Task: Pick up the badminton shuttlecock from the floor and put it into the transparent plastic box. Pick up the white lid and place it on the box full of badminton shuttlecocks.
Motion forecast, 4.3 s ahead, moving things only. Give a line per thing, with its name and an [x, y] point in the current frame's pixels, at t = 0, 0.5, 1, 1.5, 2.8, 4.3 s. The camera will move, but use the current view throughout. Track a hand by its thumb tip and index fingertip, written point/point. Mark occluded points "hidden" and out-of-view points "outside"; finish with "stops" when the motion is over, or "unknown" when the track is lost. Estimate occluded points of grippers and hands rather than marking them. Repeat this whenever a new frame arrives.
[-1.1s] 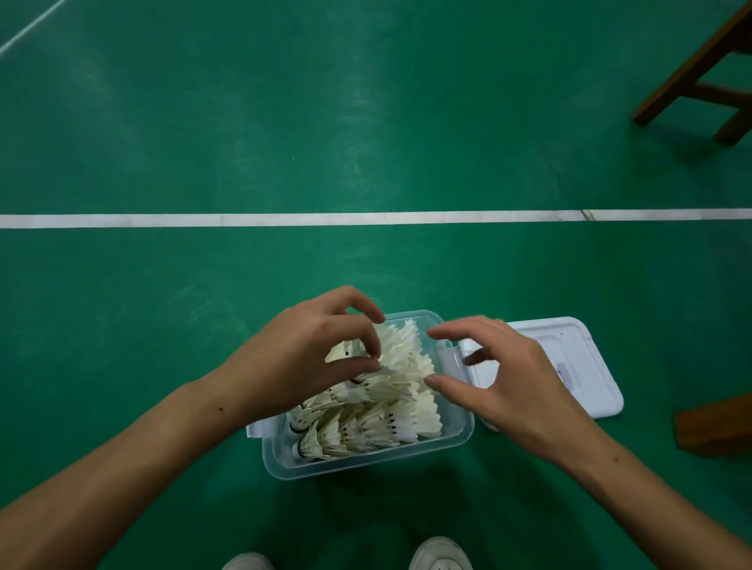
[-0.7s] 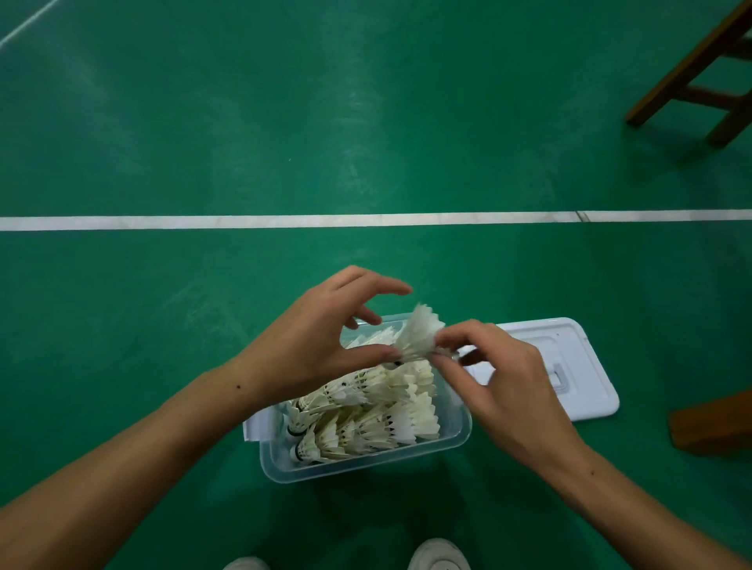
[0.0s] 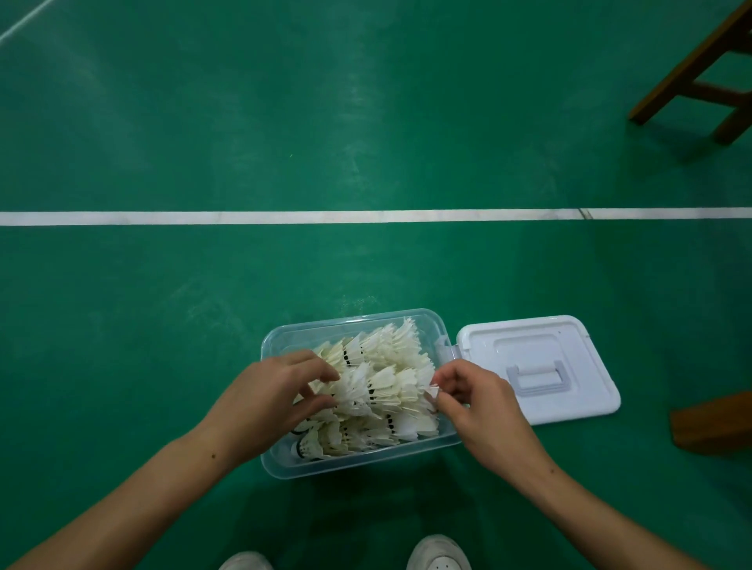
stack of white shuttlecocks: [376, 388] [377, 380] [453, 364] [453, 364] hidden hidden
white plastic lid with handle: [538, 370] [538, 370] [538, 370] [538, 370] [373, 357] [360, 382]
left hand: [340, 402]/[338, 387] [344, 391]/[336, 379] [483, 351]/[465, 326] [537, 378]/[473, 341] [270, 384]/[271, 350] [280, 387]/[261, 377]
right hand: [433, 395]/[433, 392] [421, 383]/[434, 384] [549, 335]/[556, 340] [590, 360]/[603, 343] [476, 335]/[476, 307] [436, 360]/[444, 383]

